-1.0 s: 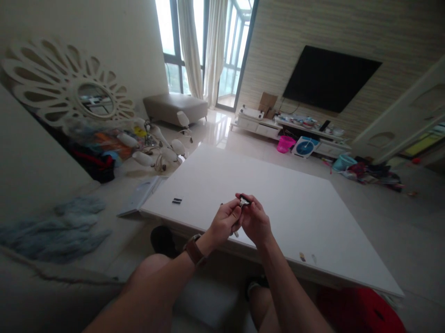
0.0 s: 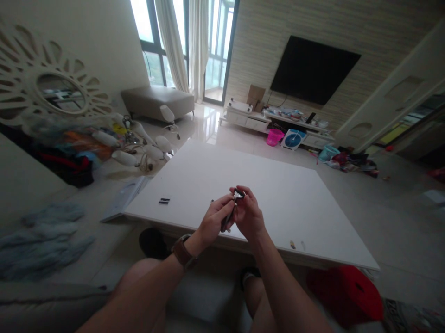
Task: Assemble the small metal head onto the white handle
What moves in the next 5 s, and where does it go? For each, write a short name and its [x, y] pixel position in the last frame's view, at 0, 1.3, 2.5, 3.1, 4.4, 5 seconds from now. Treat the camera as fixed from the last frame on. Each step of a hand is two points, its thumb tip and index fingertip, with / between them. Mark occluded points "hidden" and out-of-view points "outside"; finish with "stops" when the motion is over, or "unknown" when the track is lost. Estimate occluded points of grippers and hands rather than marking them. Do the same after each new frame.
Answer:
dark metal razor handle: [228, 217] [222, 212] [223, 209] [222, 209] [217, 203] [215, 202]
small metal razor head: [239, 192] [231, 193] [229, 195] [228, 194] [231, 191] [226, 194]
left hand: [235, 200]/[238, 207] [233, 199]/[230, 198] [232, 202]/[231, 199] [230, 201]/[229, 200] [229, 193]/[228, 192] [226, 194]/[225, 193]
right hand: [244, 197]/[240, 189] [231, 196]/[229, 193] [230, 196]/[229, 196] [229, 195]/[229, 194] [233, 191]/[232, 188] [227, 194]/[227, 194]

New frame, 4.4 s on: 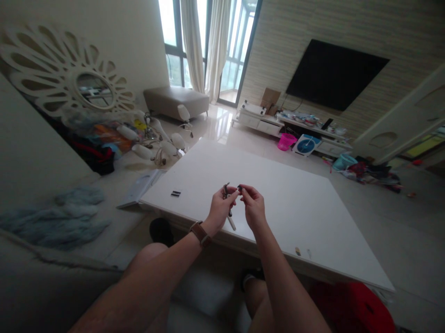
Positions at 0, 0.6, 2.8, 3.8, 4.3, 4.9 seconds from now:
small metal razor head: [240, 189] [236, 191] [237, 198] stops
right hand: [242, 189]/[241, 186] [236, 191]/[236, 192] [264, 292]/[228, 276] [274, 314]/[236, 283] outside/[246, 332] [290, 307]/[254, 269]

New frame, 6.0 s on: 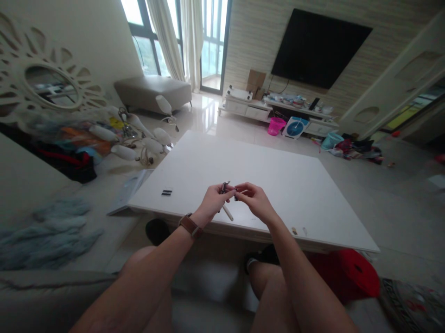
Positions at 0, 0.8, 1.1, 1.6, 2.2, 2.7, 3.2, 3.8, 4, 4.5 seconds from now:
dark metal razor handle: [222, 193] [233, 197] stops
small metal razor head: [236, 194] [242, 182] stops
right hand: [234, 193]/[234, 189] [245, 182]/[251, 184] [244, 181]/[248, 184] [244, 185]/[243, 180] stops

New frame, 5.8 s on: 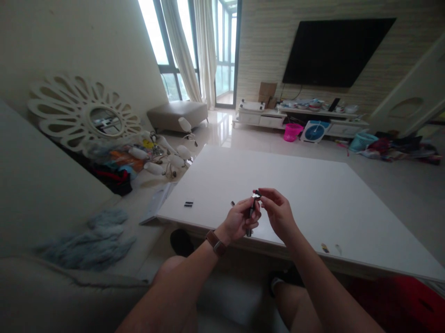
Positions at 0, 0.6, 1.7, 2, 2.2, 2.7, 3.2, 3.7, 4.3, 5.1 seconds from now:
dark metal razor handle: [252, 214] [253, 213] [251, 216] [253, 214] [254, 215] [253, 215] [252, 217] [253, 216] [250, 215] [249, 224]
small metal razor head: [257, 192] [257, 192] [259, 195] [260, 193] [260, 194] [261, 193] [260, 195] [260, 195] [258, 193] [252, 201]
left hand: [254, 197]/[257, 209] [256, 197]/[258, 209] [257, 201]/[260, 213] [258, 199]/[260, 212] [261, 203]/[262, 212] [261, 203]/[263, 211] [260, 205]/[263, 211] [260, 206]/[263, 213] [259, 202]/[259, 208] [259, 220]/[251, 218]
right hand: [259, 197]/[259, 191] [260, 197]/[261, 190] [262, 198]/[258, 192] [265, 195]/[259, 191] [265, 197]/[259, 192] [266, 197]/[259, 192] [266, 199]/[260, 196] [265, 202]/[260, 195] [262, 198]/[259, 192] [252, 207]/[247, 203]

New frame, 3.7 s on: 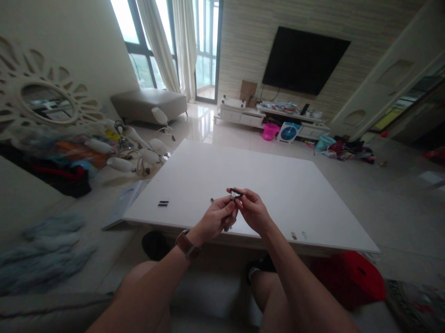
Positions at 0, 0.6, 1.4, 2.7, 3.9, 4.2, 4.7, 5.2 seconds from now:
small metal razor head: [236, 191] [235, 190] [229, 197] [234, 190] [236, 191] [233, 193] stops
left hand: [236, 202]/[239, 209] [235, 198]/[236, 204] [235, 216]/[228, 214] [237, 197]/[234, 194] [238, 199]/[236, 197] [237, 201]/[235, 199] [236, 201]/[235, 198] [233, 203]/[233, 200]
right hand: [241, 198]/[237, 192] [239, 194]/[236, 188] [229, 203]/[225, 199] [237, 193]/[238, 188] [235, 194]/[234, 192] [234, 195]/[232, 193] stops

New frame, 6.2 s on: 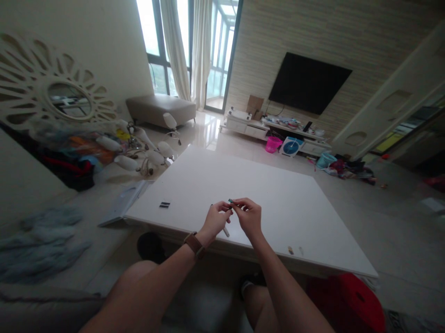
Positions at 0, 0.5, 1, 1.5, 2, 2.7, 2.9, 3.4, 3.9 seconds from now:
dark metal razor handle: [225, 216] [224, 215] [225, 216] [225, 217] [224, 217] [224, 212] [223, 211] [248, 254] [260, 255]
small metal razor head: [232, 202] [232, 201] [232, 202] [233, 202] [235, 200] [239, 196] [240, 195] [238, 200] [232, 205]
left hand: [233, 211]/[232, 210] [234, 211]/[233, 210] [234, 212]/[232, 211] [232, 205]/[232, 208] [232, 204]/[233, 207] [230, 201]/[230, 205] [229, 200]/[229, 203] [267, 250]/[259, 268] [271, 260]/[280, 260]
right hand: [232, 204]/[232, 203] [232, 204]/[232, 202] [233, 205]/[232, 204] [233, 205]/[233, 204] [234, 203]/[231, 198] [238, 199]/[234, 194] [240, 199]/[235, 195] [237, 200]/[234, 198] [230, 206]/[228, 205]

